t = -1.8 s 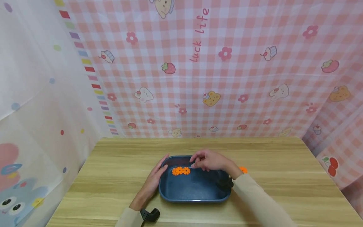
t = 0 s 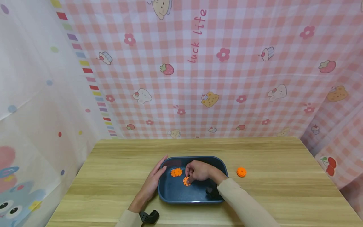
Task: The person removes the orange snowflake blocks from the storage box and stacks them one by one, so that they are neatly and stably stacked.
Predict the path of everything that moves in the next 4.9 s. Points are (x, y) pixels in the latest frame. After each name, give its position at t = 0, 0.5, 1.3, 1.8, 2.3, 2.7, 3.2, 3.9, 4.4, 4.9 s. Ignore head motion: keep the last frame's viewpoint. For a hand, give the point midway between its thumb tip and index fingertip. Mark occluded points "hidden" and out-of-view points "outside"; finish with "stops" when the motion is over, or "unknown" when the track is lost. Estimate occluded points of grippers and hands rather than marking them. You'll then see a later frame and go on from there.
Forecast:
orange snowflake block: (187, 181) (187, 181) (192, 178) (199, 173) (205, 170) (211, 165) (227, 161) (242, 166) (242, 170) (242, 170)
right hand: (186, 177) (188, 176) (189, 172) (196, 168) (203, 167) (210, 162) (226, 159) (240, 164) (241, 167) (240, 167)

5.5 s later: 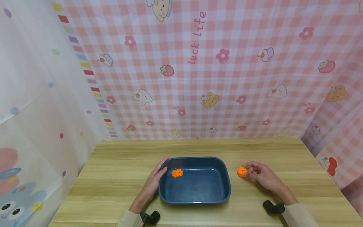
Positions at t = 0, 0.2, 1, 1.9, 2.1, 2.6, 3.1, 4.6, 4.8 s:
right hand: (241, 168) (241, 168) (240, 168) (226, 155) (217, 153) (192, 158) (181, 168) (180, 175) (180, 176)

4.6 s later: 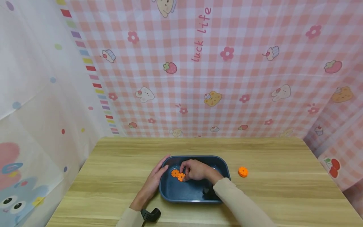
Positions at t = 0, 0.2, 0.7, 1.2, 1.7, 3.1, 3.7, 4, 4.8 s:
orange snowflake block: (181, 177) (181, 178) (182, 179) (180, 180) (181, 176) (194, 167) (205, 163) (211, 161) (236, 161)
right hand: (181, 174) (182, 174) (182, 175) (179, 174) (180, 171) (193, 164) (203, 162) (209, 160) (233, 159)

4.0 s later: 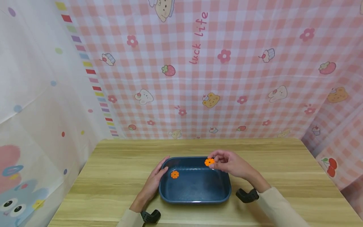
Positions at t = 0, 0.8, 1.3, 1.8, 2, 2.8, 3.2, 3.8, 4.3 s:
orange snowflake block: (210, 162) (234, 161) (241, 164) (242, 170) stops
right hand: (208, 161) (231, 160) (238, 163) (240, 167) (239, 168) (239, 168) (240, 168) (239, 168) (227, 156)

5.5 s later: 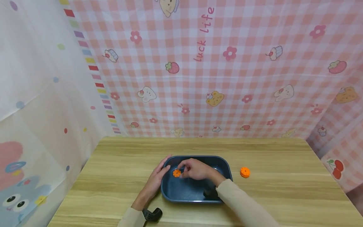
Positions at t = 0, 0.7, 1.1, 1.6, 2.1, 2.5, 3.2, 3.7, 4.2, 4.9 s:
orange snowflake block: (177, 173) (178, 176) (179, 178) (179, 178) (182, 179) (187, 176) (204, 169) (215, 165) (231, 161) (247, 166)
right hand: (178, 170) (179, 172) (179, 174) (180, 174) (181, 173) (186, 170) (203, 166) (213, 163) (228, 160) (244, 164)

